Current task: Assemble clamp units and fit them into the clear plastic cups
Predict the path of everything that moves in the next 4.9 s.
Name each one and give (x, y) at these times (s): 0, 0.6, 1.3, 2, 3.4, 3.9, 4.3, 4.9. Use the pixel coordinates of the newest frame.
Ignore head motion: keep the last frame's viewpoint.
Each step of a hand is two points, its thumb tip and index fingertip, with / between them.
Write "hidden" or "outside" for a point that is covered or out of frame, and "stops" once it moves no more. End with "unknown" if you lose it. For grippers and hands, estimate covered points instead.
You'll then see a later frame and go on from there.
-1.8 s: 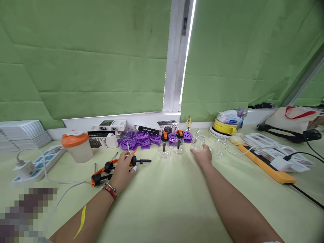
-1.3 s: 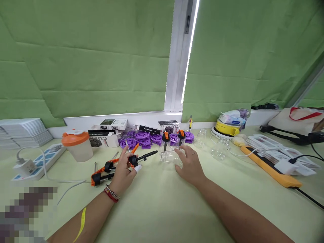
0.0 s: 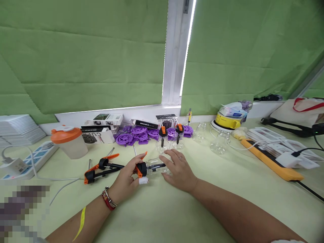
left hand: (147, 178)/(145, 163) (140, 162)/(139, 156) (141, 161)/(143, 173) (141, 161)/(143, 170) (138, 160)/(138, 169) (139, 161)/(139, 169) (137, 160)/(139, 169) (136, 159)/(138, 169)
right hand: (165, 171)/(160, 157) (165, 171)/(160, 160) (162, 175)/(158, 166) (162, 185)/(162, 157) (165, 171)/(163, 149) (167, 163)/(160, 157) (166, 168)/(162, 150) (168, 164)/(163, 150)

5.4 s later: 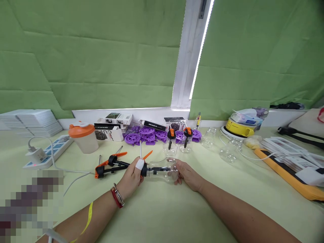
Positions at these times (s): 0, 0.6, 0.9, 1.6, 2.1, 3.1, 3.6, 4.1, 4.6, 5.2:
right hand: (176, 162)/(166, 159) (174, 170)/(167, 158) (174, 170)/(170, 154) (174, 166)/(167, 158) (172, 175)/(170, 154) (174, 171)/(168, 156) (172, 176)/(170, 152) (175, 169)/(168, 155) (175, 172)/(169, 154) (176, 174)/(172, 150)

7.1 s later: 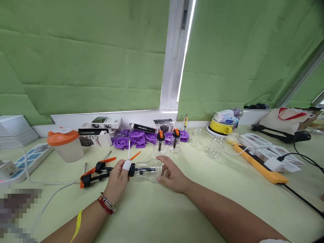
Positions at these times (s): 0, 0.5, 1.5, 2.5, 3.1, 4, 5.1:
black and orange pump head: (134, 169) (138, 145) (145, 138) stops
clear plastic bottle: (151, 170) (141, 158) (145, 149) stops
black and orange pump head: (102, 167) (102, 167) (109, 164) (122, 166) (126, 164) (142, 170) (143, 172)
clear plastic bottle: (214, 148) (214, 148) (214, 148) (213, 143) (164, 162) (158, 167) (159, 168)
left hand: (130, 161)/(130, 169) (119, 165)/(123, 157) (118, 162)/(113, 159) (123, 169)/(125, 159) (130, 167)/(126, 161) (144, 171)/(143, 161) (147, 177)/(143, 172)
right hand: (158, 180)/(156, 158) (138, 166)/(147, 152) (195, 147)/(205, 138) (203, 146)/(217, 144) (175, 166)/(170, 152) (170, 172)/(162, 158) (170, 173)/(160, 161)

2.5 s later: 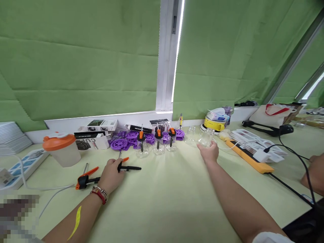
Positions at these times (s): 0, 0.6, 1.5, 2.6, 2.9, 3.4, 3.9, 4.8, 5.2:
black and orange pump head: (120, 167) (125, 165) (140, 169) (141, 171) (139, 172) (137, 171) stops
clear plastic bottle: (206, 140) (160, 159) (155, 164) stops
left hand: (121, 170)/(123, 160) (129, 167)/(125, 162) (142, 170)/(141, 161) (145, 175)/(142, 171) (143, 172)/(141, 173) stops
right hand: (198, 143)/(211, 141) (172, 164)/(166, 150) (168, 169)/(159, 157) (168, 170)/(158, 160) (165, 174)/(156, 161) (162, 178)/(159, 159) (164, 180)/(159, 156) (167, 164)/(160, 155) (164, 173)/(160, 155)

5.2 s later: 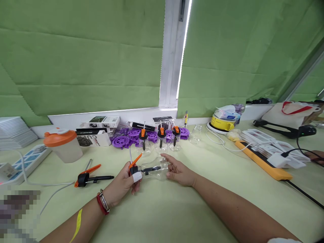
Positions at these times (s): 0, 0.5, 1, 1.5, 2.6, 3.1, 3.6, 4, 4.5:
left hand: (143, 173)/(139, 172) (142, 172)/(138, 172) (143, 175)/(139, 172) (143, 175)/(139, 174) (144, 174)/(138, 173) (143, 177)/(139, 174) (142, 173)/(137, 173) (143, 176)/(138, 175) (137, 167)/(138, 172)
right hand: (166, 175)/(162, 155) (169, 171)/(162, 155) (169, 165)/(160, 164) (169, 169)/(160, 158) (170, 164)/(160, 162) (169, 166)/(161, 165) (167, 174)/(162, 154) (169, 166)/(160, 167) (167, 176)/(163, 153)

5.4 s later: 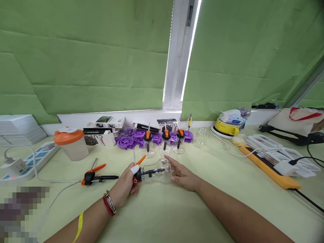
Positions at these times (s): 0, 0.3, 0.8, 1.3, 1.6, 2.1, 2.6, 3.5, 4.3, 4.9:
black and orange pump head: (140, 174) (141, 175) (141, 175) (142, 175) (141, 175) (142, 177) (141, 176) (141, 177) (141, 177) (142, 166)
clear plastic bottle: (159, 171) (161, 172) (160, 172) (161, 171) (160, 170) (161, 173) (160, 172) (160, 173) (159, 175) (156, 178)
left hand: (140, 166)/(140, 174) (141, 167)/(140, 175) (141, 166)/(140, 175) (142, 167)/(141, 174) (140, 167)/(139, 174) (142, 169)/(142, 175) (141, 168)/(140, 175) (141, 170)/(141, 175) (140, 170)/(139, 175) (147, 177)/(145, 163)
right hand: (172, 179)/(166, 156) (175, 170)/(162, 163) (173, 175)/(164, 160) (174, 172)/(163, 161) (171, 179)/(166, 155) (173, 169)/(162, 162) (172, 176)/(165, 158) (170, 181)/(165, 159) (171, 179)/(164, 161) (165, 182)/(157, 170)

